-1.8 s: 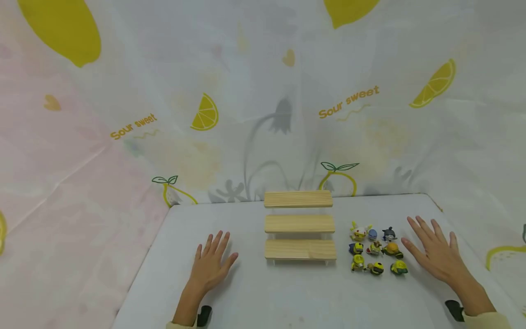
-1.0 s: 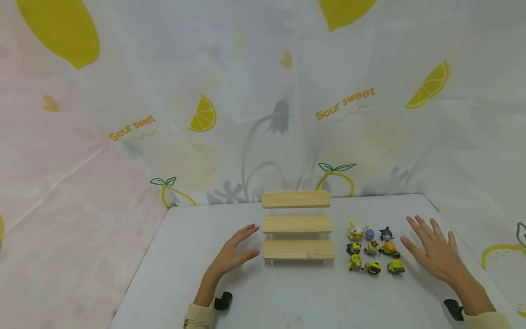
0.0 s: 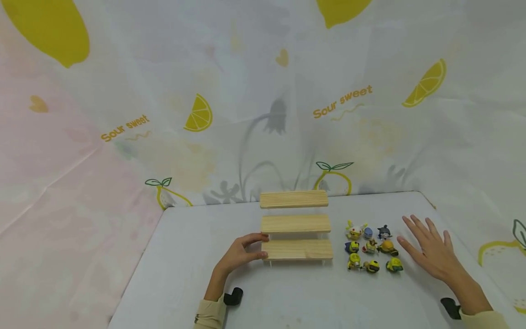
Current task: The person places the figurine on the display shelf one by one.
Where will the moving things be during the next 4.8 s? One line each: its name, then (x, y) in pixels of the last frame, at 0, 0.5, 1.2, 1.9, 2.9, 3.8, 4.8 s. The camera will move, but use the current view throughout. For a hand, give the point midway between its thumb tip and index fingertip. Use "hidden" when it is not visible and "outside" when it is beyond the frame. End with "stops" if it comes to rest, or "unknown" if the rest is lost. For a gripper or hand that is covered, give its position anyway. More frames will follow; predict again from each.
yellow and green minion figurine: (394, 265) (394, 265) (394, 265) (394, 264) (384, 252) (339, 241) (298, 236)
right hand: (397, 228) (394, 237) (389, 262) (389, 267) (379, 256) (335, 243) (292, 240)

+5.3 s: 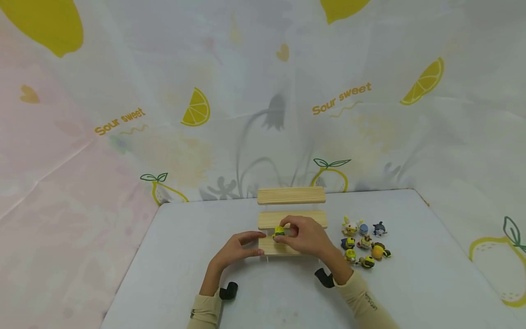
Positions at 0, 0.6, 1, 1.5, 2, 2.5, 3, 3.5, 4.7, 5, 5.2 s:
yellow and green minion figurine: (279, 233) (270, 240) stops
right hand: (272, 237) (263, 243) (264, 242) (262, 241) (261, 243) (264, 243) (282, 241) (307, 243) (357, 253) (361, 255) (363, 260)

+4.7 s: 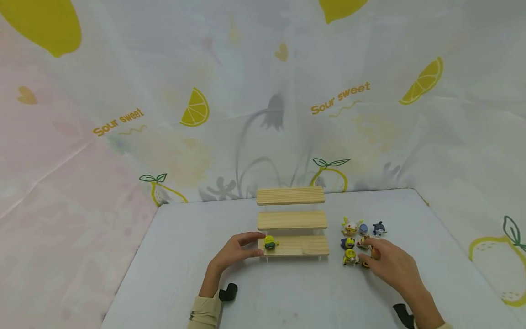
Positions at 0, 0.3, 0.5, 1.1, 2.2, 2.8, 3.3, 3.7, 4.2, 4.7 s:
yellow and dark brown minion figurine: (366, 263) (366, 263) (366, 263) (367, 262) (346, 244) (321, 241) (301, 241) (294, 242) stops
right hand: (357, 253) (361, 255) (363, 260) (364, 261) (342, 242) (316, 237) (296, 238) (288, 240) (286, 240) (291, 240)

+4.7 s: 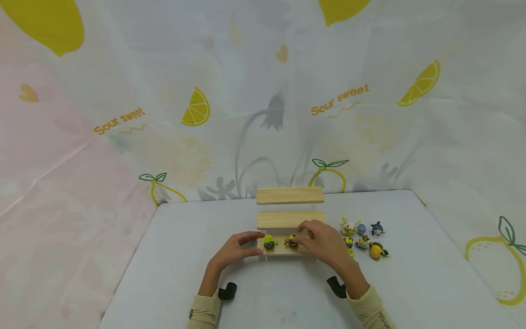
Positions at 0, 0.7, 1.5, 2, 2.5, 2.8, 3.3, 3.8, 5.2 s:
yellow and gray minion figurine: (351, 254) (351, 254) (351, 254) (351, 254) (348, 255) (347, 255) (348, 255) (349, 252) (333, 237)
right hand: (291, 239) (316, 244) (334, 252) (341, 256) (342, 257) (343, 257) (343, 259) (344, 255) (327, 241)

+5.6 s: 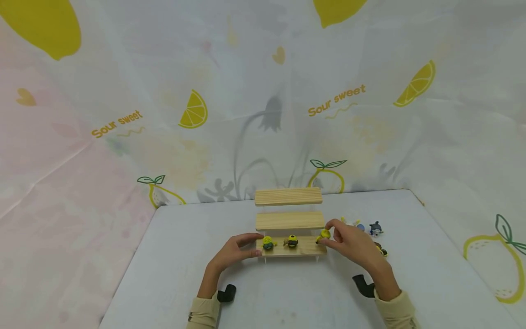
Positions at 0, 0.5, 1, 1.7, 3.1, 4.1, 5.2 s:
right hand: (319, 240) (312, 242) (309, 243) (316, 242) (339, 244) (343, 243) (339, 233)

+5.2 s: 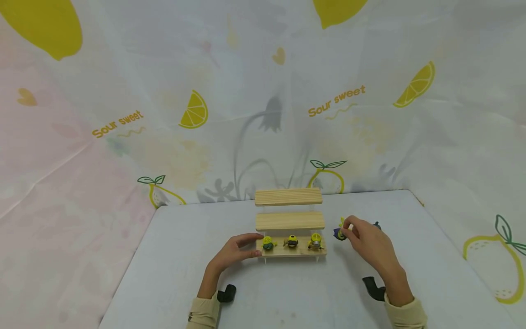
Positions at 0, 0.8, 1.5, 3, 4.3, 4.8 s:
minion figurine with purple cape: (340, 234) (322, 226) (301, 221) (264, 217) stops
right hand: (339, 233) (320, 224) (297, 218) (258, 211) (274, 213) (290, 215)

